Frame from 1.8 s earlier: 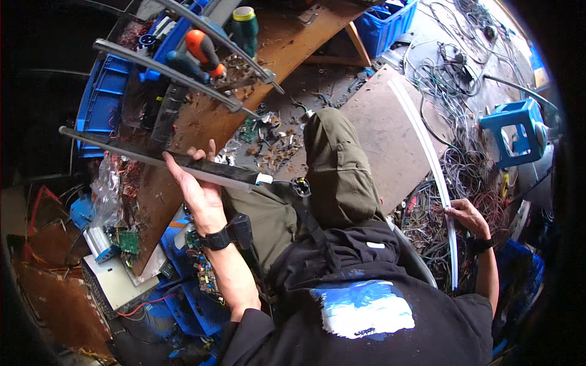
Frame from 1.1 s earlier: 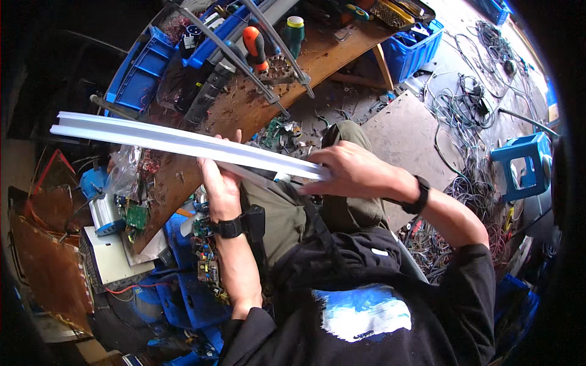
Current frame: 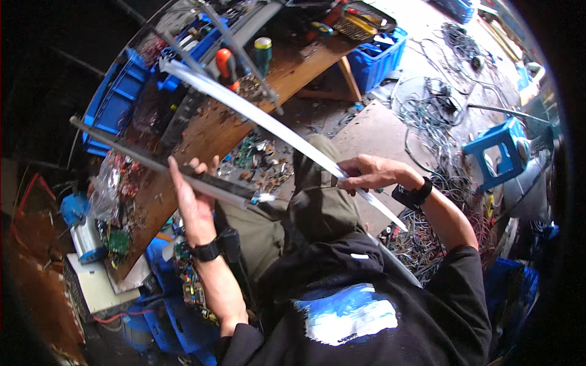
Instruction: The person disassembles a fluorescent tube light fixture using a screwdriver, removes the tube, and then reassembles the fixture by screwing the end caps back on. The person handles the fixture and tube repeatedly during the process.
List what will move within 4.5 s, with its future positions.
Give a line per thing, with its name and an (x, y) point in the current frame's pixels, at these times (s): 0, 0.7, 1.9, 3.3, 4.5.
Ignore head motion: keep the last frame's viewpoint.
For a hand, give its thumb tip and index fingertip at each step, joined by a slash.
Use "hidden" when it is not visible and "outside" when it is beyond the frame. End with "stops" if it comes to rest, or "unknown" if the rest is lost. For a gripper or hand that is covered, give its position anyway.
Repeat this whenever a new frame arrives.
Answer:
LED tube light with dark backing: (174, 171) (162, 170) (230, 206) hidden hidden
long white plastic diffuser cover: (293, 139) (431, 155) (496, 215) (544, 262) (533, 219)
dark green screwdriver: hidden hidden hidden (513, 287) (502, 239)
left hand: (167, 159)/(189, 163) (174, 169)/(187, 175) (183, 180)/(201, 178) (270, 119)/(279, 121) (289, 99)/(290, 106)
right hand: (339, 188)/(341, 185) (425, 161)/(422, 169) (473, 198)/(470, 198) unknown

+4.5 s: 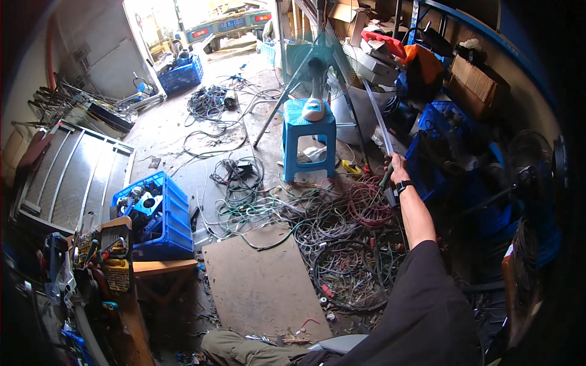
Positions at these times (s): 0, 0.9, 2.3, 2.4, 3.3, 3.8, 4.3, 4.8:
left hand: outside/(164, 365) outside unknown
right hand: (391, 151)/(388, 153) (355, 219)/(350, 222) outside outside outside outside outside outside

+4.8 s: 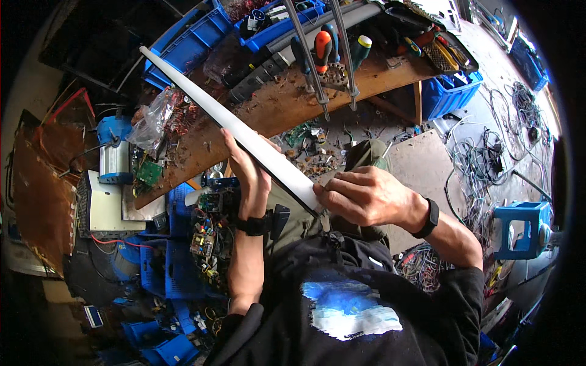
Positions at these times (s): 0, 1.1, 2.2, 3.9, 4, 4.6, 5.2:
LED tube light with dark backing: (233, 127) (231, 120) (171, 139) (226, 223) (226, 224) (234, 236) (235, 232)
left hand: (219, 130)/(254, 133) (239, 137)/(269, 136) (107, 133)/(126, 125) (133, 273)/(140, 267) (134, 273)/(141, 264) (159, 258)/(165, 255) (197, 231)/(197, 241)
right hand: (331, 200)/(322, 189) (326, 204)/(323, 194) (424, 195)/(427, 181) (339, 186)/(354, 160) (340, 187)/(355, 161) (339, 210)/(353, 178) (339, 208)/(346, 195)

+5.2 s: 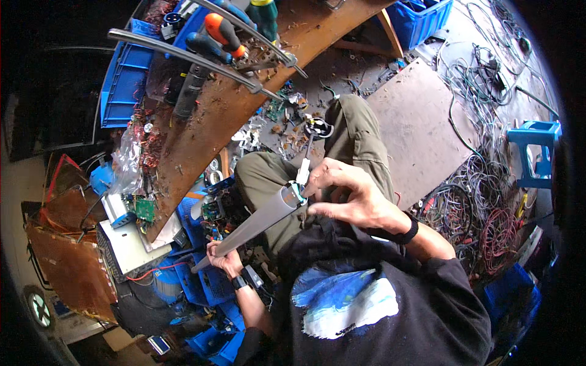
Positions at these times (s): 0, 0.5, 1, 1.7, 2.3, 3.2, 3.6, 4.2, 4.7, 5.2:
LED tube light with dark backing: (243, 233) (251, 228) (256, 233) (257, 234) (257, 234) (257, 235) (258, 232) (255, 227) stops
dark green screwdriver: hidden hidden (399, 170) (383, 157) (380, 157) (380, 157) (373, 151) (363, 141) (361, 133) (359, 134)
left hand: (207, 245)/(210, 254) (212, 240)/(215, 247) (215, 237)/(219, 247) stops
right hand: (311, 212)/(315, 195) (321, 193)/(327, 186) (428, 105)/(425, 128) (438, 84)/(436, 111) (435, 83)/(428, 95) (434, 84)/(424, 87) (414, 89)/(406, 88) (386, 130)/(393, 110) (382, 106)/(388, 97) (382, 115)/(383, 85)

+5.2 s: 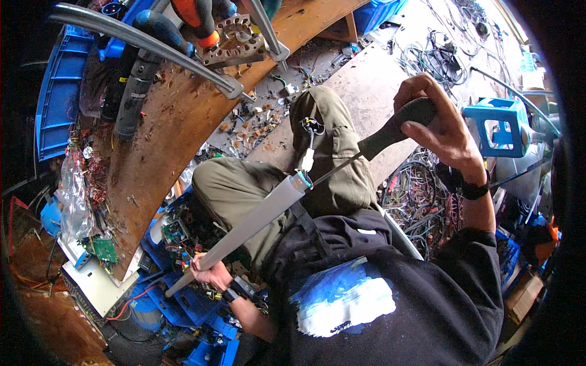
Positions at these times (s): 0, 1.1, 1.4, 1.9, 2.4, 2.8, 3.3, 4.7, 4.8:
dark green screwdriver: (371, 146) (372, 150) (369, 141) (368, 141) (368, 140) (369, 138) (370, 138) (375, 128) (394, 117)
right hand: (402, 127)/(396, 89) (408, 140)/(404, 88) (412, 127)/(397, 89) (399, 118)/(392, 79) (394, 115)/(393, 85) (412, 123)/(399, 85) (403, 128)/(394, 80) (414, 117)/(409, 77) (429, 98)/(424, 67)

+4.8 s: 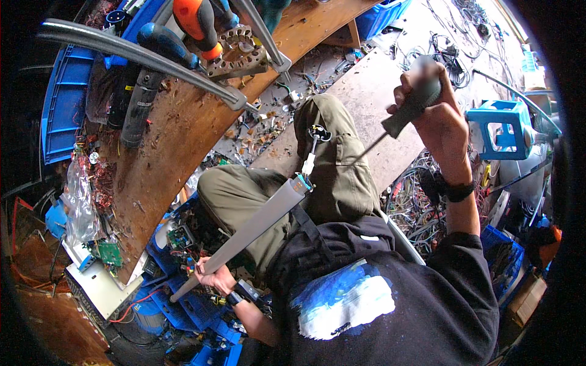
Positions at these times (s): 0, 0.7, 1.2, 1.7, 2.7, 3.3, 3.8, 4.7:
dark green screwdriver: (394, 125) (338, 179) (340, 165) (337, 167) (354, 191) (334, 199) (347, 182) (344, 195)
right hand: (428, 106)/(423, 74) (316, 195)/(318, 183) (324, 177)/(313, 163) (322, 183)/(317, 171) (333, 205)/(328, 197) (311, 211)/(316, 211) (320, 193)/(317, 181) (328, 212)/(323, 207)

